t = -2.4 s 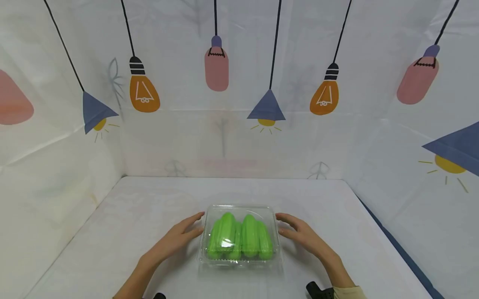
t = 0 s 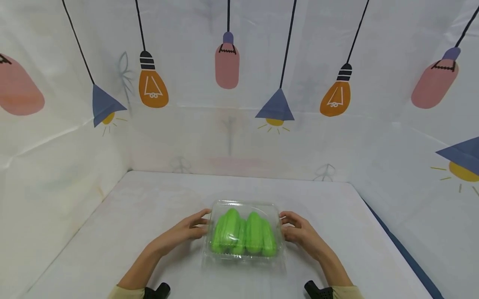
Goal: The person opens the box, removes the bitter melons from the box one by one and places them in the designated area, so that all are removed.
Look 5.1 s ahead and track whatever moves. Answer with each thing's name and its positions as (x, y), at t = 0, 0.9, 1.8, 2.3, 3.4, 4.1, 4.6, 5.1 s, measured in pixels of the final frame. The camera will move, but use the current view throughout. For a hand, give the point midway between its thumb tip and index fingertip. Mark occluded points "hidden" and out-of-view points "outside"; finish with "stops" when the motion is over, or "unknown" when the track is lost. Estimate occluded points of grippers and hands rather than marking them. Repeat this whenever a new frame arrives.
left hand: (208, 222) (205, 232) (205, 231) (205, 230) (207, 232) (206, 233) stops
right hand: (282, 225) (283, 233) (282, 232) (280, 232) (281, 232) stops

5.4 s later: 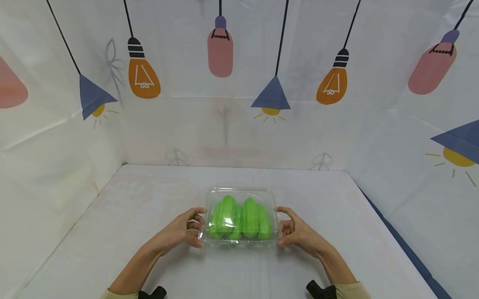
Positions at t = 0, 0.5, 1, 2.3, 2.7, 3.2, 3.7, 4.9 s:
right hand: (279, 227) (280, 229) (280, 231) (280, 235) stops

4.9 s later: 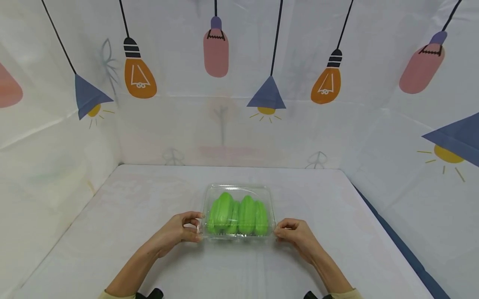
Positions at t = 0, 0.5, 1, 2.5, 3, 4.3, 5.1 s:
right hand: (277, 235) (277, 236) (278, 236) (278, 235) (277, 235) (278, 226) (280, 216)

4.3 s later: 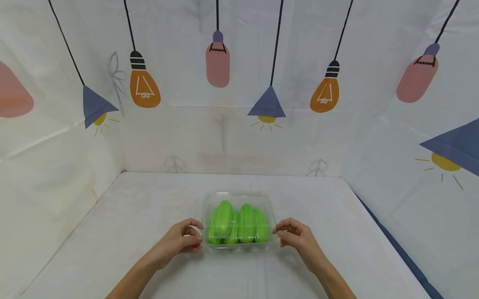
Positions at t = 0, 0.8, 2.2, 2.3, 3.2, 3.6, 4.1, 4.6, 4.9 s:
left hand: (202, 236) (201, 226) stops
right hand: (278, 233) (280, 222) (282, 201) (281, 200) (279, 192) (276, 194) (274, 191) stops

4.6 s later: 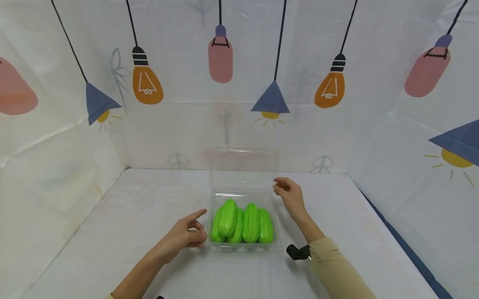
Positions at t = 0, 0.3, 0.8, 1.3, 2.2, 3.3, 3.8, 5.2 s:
right hand: (276, 185) (275, 186) (275, 189) (274, 191) (274, 193) (279, 190) (268, 197) (245, 219)

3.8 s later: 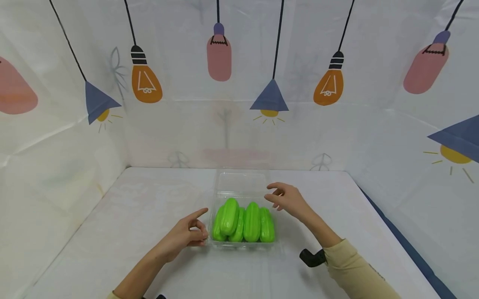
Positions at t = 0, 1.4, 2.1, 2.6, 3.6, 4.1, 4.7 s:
green bitter melon: (252, 222) (252, 222) (252, 221) (251, 218) (260, 195) (264, 187) (272, 179)
right hand: (267, 194) (245, 216) (246, 220) (248, 215) (260, 191) (267, 184) (276, 173)

